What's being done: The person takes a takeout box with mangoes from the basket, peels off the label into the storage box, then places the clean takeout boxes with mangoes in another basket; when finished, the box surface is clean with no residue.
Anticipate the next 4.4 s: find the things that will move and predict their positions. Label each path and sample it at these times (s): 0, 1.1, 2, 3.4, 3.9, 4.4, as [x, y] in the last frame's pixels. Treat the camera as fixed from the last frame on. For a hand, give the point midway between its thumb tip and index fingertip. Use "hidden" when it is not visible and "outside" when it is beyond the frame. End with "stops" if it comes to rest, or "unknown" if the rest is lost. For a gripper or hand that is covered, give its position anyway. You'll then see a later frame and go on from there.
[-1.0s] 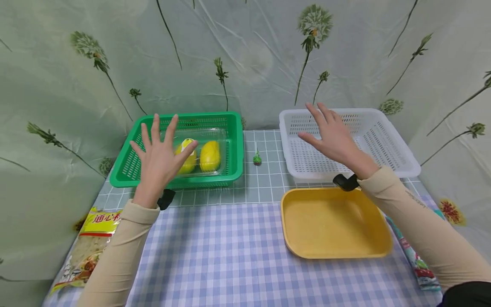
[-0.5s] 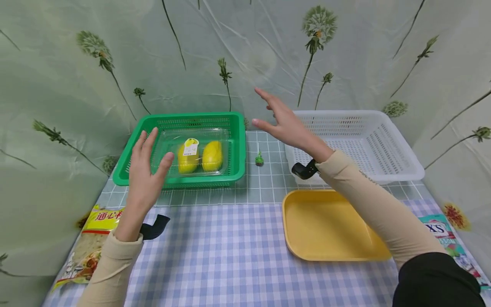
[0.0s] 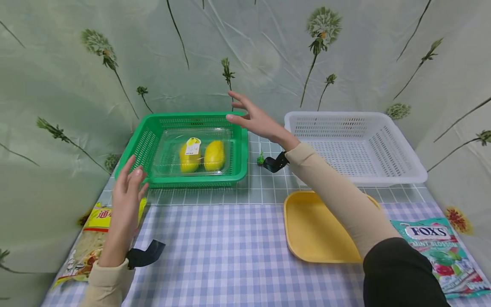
clear plastic takeout box with two mangoes: [193, 152] [193, 152] [193, 152] [193, 131] [211, 130] [230, 158]
white and yellow mango label sticker: [193, 146] [193, 146] [193, 145] [196, 124] [217, 121] [236, 147]
left hand: [133, 161] [143, 172] stops
right hand: [226, 104] [212, 117] [206, 138] [223, 117] [248, 115] [269, 139]

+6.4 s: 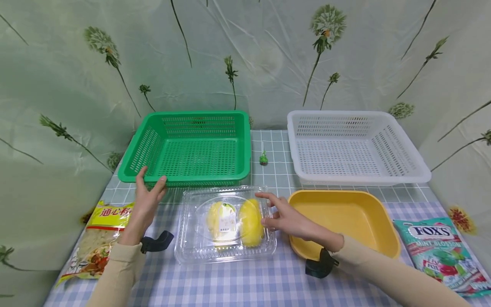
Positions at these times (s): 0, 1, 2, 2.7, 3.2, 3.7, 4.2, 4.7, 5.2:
white and yellow mango label sticker: [227, 218] [226, 217] [226, 217] [226, 218] [226, 218] [226, 218] [227, 218] [226, 217] [236, 213]
left hand: [149, 171] [199, 213] stops
right hand: [256, 210] [256, 209] [229, 202] [223, 206] [224, 208] [225, 209] [222, 208] [224, 210] [233, 204]

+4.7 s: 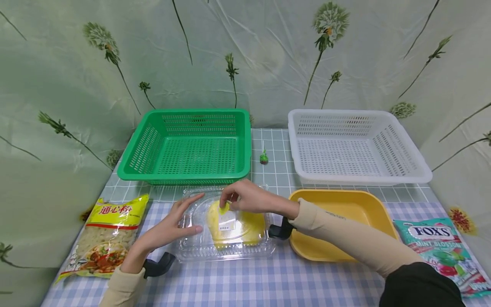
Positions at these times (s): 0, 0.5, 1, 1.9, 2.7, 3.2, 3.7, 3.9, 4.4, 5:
white and yellow mango label sticker: [226, 216] [236, 212] [281, 205] [334, 224] stops
right hand: [224, 209] [233, 203] [280, 195] [332, 216] [338, 212] [364, 186] [382, 178] [380, 177] stops

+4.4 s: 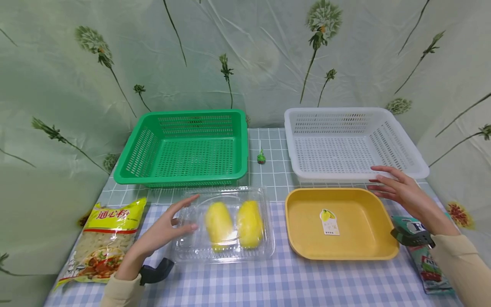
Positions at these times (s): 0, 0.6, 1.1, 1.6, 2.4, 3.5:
clear plastic takeout box with two mangoes: [225, 224] [233, 227] [259, 184] [303, 140] [343, 110] [346, 143]
left hand: [195, 212] [196, 207] [218, 163] [266, 117] [312, 87] [317, 122]

